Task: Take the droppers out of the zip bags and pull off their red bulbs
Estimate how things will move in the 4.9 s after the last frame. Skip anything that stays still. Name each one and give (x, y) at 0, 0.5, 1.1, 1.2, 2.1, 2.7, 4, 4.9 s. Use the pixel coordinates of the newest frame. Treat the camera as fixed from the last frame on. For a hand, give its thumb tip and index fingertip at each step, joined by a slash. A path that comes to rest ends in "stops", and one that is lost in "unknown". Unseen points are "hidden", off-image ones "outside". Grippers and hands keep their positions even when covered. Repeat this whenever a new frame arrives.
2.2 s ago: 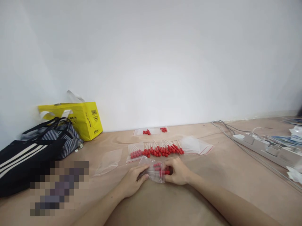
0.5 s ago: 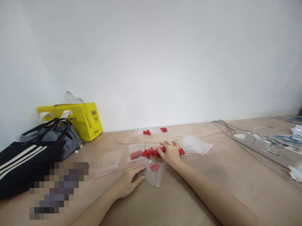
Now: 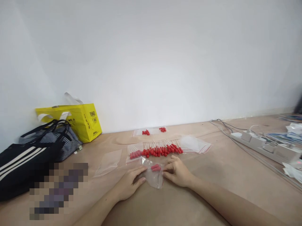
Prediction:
clear zip bag: (152, 173) (155, 175) (149, 173) (148, 174) (111, 157) (115, 155) stops
clear zip bag: (136, 153) (136, 153) (136, 153) (136, 153) (136, 153) (134, 151) (141, 168) (134, 166)
small bunch of red-bulb droppers: (153, 168) (156, 174) (168, 162) (173, 157) (164, 147) hidden hidden hidden
bunch of red-bulb droppers: (135, 154) (135, 154) (135, 154) (135, 154) (135, 154) (134, 152) (141, 167) (141, 166)
left hand: (144, 179)/(148, 168) (147, 181)/(152, 170) (141, 176)/(140, 163) (140, 178)/(139, 165) (105, 155)/(101, 151) (136, 158)/(138, 159) (150, 157)/(145, 149) (145, 169)/(147, 172)
right hand: (164, 173)/(161, 174) (159, 181)/(162, 175) (173, 163)/(172, 160) (178, 157)/(177, 154) (164, 149)/(163, 150) (174, 162)/(168, 159) (170, 164)/(168, 166) (169, 166)/(167, 168)

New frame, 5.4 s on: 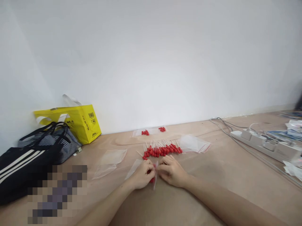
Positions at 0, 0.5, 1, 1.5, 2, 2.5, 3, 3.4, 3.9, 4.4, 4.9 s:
clear zip bag: (141, 171) (141, 171) (141, 171) (148, 173) (150, 173) stops
bunch of red-bulb droppers: (148, 174) (148, 174) (149, 174) (151, 173) (152, 173) (152, 172) (153, 173) (155, 173) (156, 173) (160, 170) (160, 172)
left hand: (153, 171)/(152, 180) (154, 172)/(153, 179) (151, 168)/(151, 176) (146, 174)/(149, 169) stops
right hand: (161, 172)/(156, 172) (159, 172)/(159, 175) (158, 174)/(160, 178) (163, 174)/(159, 174) (155, 184)/(159, 176) (157, 178)/(156, 171) (155, 180)/(157, 173) (158, 182)/(158, 175) (158, 186)/(157, 171) (160, 178)/(157, 170) (159, 179)/(157, 175)

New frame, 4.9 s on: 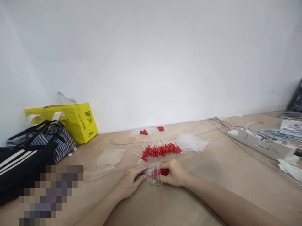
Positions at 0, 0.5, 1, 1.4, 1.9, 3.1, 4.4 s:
clear zip bag: (150, 174) (148, 173) (143, 175) (140, 176) (140, 176) (141, 177) (115, 154)
bunch of red-bulb droppers: (159, 171) (164, 168) (182, 140) (169, 140) (165, 145) hidden hidden
pair of red-bulb droppers: hidden (151, 175) (151, 175) (151, 175) (151, 175) (175, 151) (175, 146)
left hand: (146, 176)/(150, 167) (143, 176)/(147, 167) (137, 166)/(138, 162) (142, 152)/(143, 152) (142, 161)/(141, 152) (144, 188)/(148, 171) (107, 153)/(107, 151)
right hand: (158, 178)/(156, 175) (169, 174)/(163, 167) (184, 142)/(182, 139) (168, 142)/(166, 139) (163, 145)/(165, 140) (181, 153)/(182, 155) (176, 148)/(178, 147)

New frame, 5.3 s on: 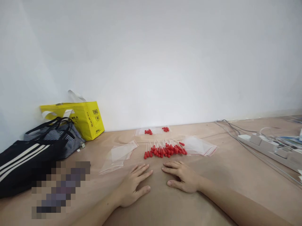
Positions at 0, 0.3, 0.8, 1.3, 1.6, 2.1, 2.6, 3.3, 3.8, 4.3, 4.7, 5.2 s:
glass dropper: hidden hidden (150, 150) (152, 149) (154, 156) (161, 167) (162, 169) (166, 157) (165, 158) (167, 160) stops
red rubber bulb: hidden hidden hidden hidden hidden hidden (158, 170) (143, 161) stops
glass dropper: hidden hidden hidden hidden hidden hidden hidden hidden hidden (160, 150) (151, 158) (161, 167)
left hand: (149, 190)/(154, 172) (149, 189)/(154, 171) (146, 185)/(150, 170) (154, 150)/(155, 148) (145, 160)/(145, 157) (159, 171)/(162, 168) (157, 169)/(159, 177) (144, 165)/(145, 159) (147, 160)/(145, 161) (165, 153)/(166, 151) (147, 163)/(148, 162) (158, 173)/(161, 168)
right hand: (169, 186)/(162, 170) (169, 185)/(162, 170) (169, 178)/(163, 171) (169, 172)/(167, 174) (169, 166)/(166, 160) (163, 167)/(161, 169) (163, 170)/(163, 173) (173, 165)/(166, 162) (167, 167)/(164, 170) (176, 162)/(173, 164) (172, 164)/(168, 158) (166, 169)/(162, 166)

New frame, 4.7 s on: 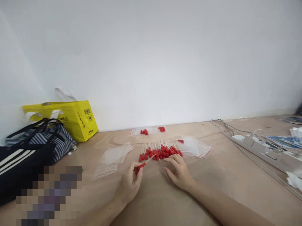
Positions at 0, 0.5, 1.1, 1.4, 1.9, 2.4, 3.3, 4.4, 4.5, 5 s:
glass dropper: (162, 166) (162, 166) (162, 166) (162, 166) (162, 166) (160, 171) (157, 178) stops
glass dropper: (146, 163) (156, 173) (158, 178) (162, 174) (165, 166) (163, 168) (162, 174) stops
red rubber bulb: hidden hidden (153, 178) (146, 174) (130, 168) hidden hidden hidden hidden hidden
glass dropper: (177, 141) (177, 141) (177, 141) (177, 141) (177, 141) (177, 141) (176, 138) (162, 175) (161, 175) (162, 181)
left hand: (142, 168)/(143, 166) (153, 178)/(156, 173) (151, 177)/(155, 180) (145, 174)/(150, 176) (136, 165)/(133, 164) (145, 175)/(145, 174) (151, 177)/(153, 175) (154, 176)/(157, 175) (153, 176)/(156, 175) (152, 179)/(154, 183)
right hand: (167, 168)/(163, 161) (161, 174)/(157, 171) (162, 177)/(162, 180) (166, 174)/(164, 177) (172, 169)/(166, 168) (166, 165)/(163, 163) (173, 138)/(174, 136) (166, 174)/(164, 172) (165, 174)/(162, 173) (163, 179)/(160, 180)

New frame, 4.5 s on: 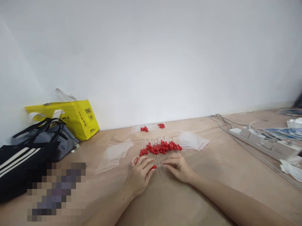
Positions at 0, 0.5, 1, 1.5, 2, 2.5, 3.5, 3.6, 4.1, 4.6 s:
red-bulb dropper: (141, 150) (141, 150) (141, 150) (141, 150) (141, 150) (148, 153) (163, 162) (162, 163) (157, 168) (159, 173)
glass dropper: (160, 166) (161, 171) (163, 157) (164, 161) (158, 170) (158, 170) (158, 170) (158, 170) hidden hidden
red rubber bulb: hidden (155, 172) (136, 163) stops
left hand: (153, 169)/(156, 168) (152, 172)/(154, 175) (139, 163)/(139, 160) (136, 160)/(133, 165) (141, 151)/(139, 155) unknown
right hand: (165, 166)/(161, 165) (163, 171)/(160, 172) (170, 163)/(162, 158) (166, 164)/(163, 167) (165, 166)/(161, 161) (164, 170)/(160, 166) (168, 161)/(163, 156) (167, 162)/(163, 156) (163, 168)/(159, 168) (163, 172)/(162, 175)

